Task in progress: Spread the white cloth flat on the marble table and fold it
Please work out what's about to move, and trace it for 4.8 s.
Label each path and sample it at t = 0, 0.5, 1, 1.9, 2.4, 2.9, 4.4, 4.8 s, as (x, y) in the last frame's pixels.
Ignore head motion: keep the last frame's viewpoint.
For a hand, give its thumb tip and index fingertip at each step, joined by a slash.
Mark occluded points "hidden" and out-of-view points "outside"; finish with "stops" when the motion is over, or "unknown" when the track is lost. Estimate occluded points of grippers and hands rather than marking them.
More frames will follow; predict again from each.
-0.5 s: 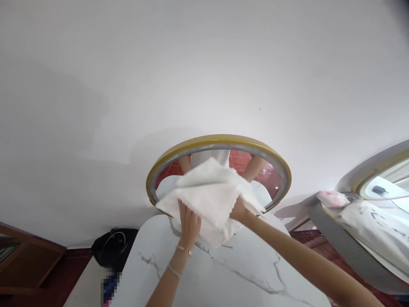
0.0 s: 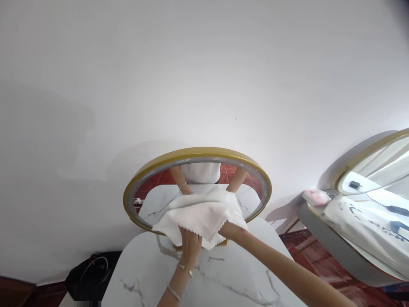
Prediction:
white cloth with scalloped edges: (203, 217) (239, 201) (234, 239) (247, 300) (248, 306) (248, 306) (249, 306) outside
left hand: (196, 228)/(201, 221) (241, 204)/(246, 201) (239, 262)/(237, 245) outside outside outside outside outside

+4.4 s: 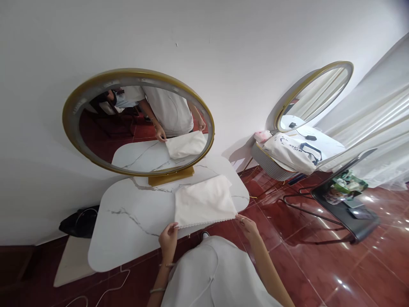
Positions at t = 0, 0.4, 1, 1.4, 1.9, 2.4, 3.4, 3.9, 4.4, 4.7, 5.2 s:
white cloth with scalloped edges: (204, 203) (207, 200) (199, 208) (211, 202) (229, 251) (223, 201) (220, 192) (212, 183) (215, 189) (211, 179) (214, 184)
left hand: (177, 226)/(177, 225) (179, 222)/(177, 217) (158, 204)/(158, 203) (161, 195)/(159, 197) (170, 271)/(166, 288) (193, 186)/(198, 188) (208, 176)/(202, 169) (202, 161)/(197, 161) (206, 176)/(200, 169) (204, 163)/(198, 160) (209, 195)/(206, 184)
right hand: (234, 216)/(239, 215) (242, 206)/(246, 204) (247, 185)/(246, 183) (256, 178)/(255, 177) (308, 256)/(299, 255) (235, 174)/(238, 174) (219, 171)/(217, 165) (206, 163)/(207, 157) (216, 183)/(215, 172) (209, 165)/(210, 158) (222, 183)/(223, 172)

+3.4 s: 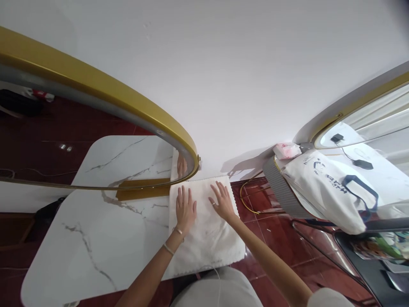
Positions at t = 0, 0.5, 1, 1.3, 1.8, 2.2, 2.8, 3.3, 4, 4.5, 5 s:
white cloth with scalloped edges: (204, 227) (200, 206) (200, 219) (199, 200) (201, 212) (202, 195) (202, 223) (200, 227) (168, 234) (170, 231) (145, 236)
left hand: (194, 200)/(189, 188) (193, 174)/(188, 170) (192, 198)/(187, 187) (196, 177)/(189, 170) (189, 227)/(188, 211) (193, 206)/(190, 192) (187, 234)/(186, 221) (185, 199)/(177, 188) (159, 205)/(149, 192) (161, 206)/(153, 193) (141, 224)/(135, 209)
right hand: (211, 195)/(211, 184) (198, 177)/(202, 167) (205, 208)/(206, 193) (201, 180)/(205, 171) (212, 211)/(217, 195) (212, 192)/(216, 180) (214, 234)/(218, 217) (209, 231)/(213, 214) (177, 254)/(178, 231) (175, 213)/(180, 197) (150, 213)/(154, 198)

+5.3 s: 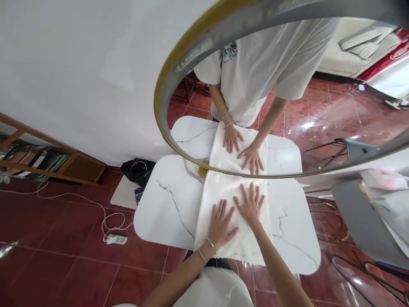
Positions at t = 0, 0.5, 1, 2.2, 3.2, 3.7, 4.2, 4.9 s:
white cloth with scalloped edges: (234, 215) (220, 214) (181, 210) (182, 193) (183, 190) (177, 207) (187, 196) (233, 232)
left hand: (238, 230)/(234, 209) (226, 227)/(222, 207) (184, 221)/(182, 203) (178, 176)/(177, 164) (177, 178)/(177, 165) (177, 192)/(176, 178) (186, 179)/(184, 168) (220, 218)/(221, 206)
right hand: (235, 197)/(241, 185) (223, 197)/(230, 184) (187, 194)/(192, 180) (186, 179)/(191, 168) (186, 182)/(192, 169) (185, 195)/(187, 181) (192, 183)/(193, 173) (238, 222)/(239, 208)

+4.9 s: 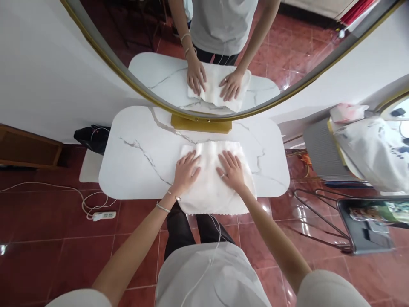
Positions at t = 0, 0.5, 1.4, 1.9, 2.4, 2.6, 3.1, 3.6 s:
white cloth with scalloped edges: (213, 177) (220, 179) (236, 191) (320, 147) outside outside outside hidden
left hand: (199, 167)/(200, 156) (205, 161)/(204, 154) (242, 181)/(251, 174) unknown
right hand: (218, 168)/(219, 156) (230, 176)/(232, 164) (252, 176)/(244, 171) (361, 151)/(335, 152) unknown

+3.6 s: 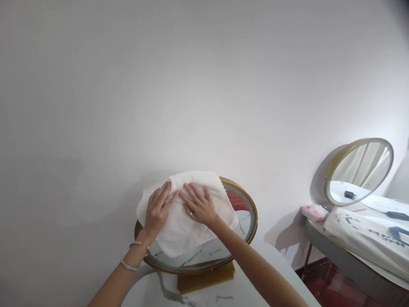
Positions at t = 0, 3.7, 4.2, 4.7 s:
white cloth with scalloped edges: (185, 213) (214, 264) (235, 270) (258, 275)
left hand: (167, 200)/(179, 190) (222, 266)/(219, 262) unknown

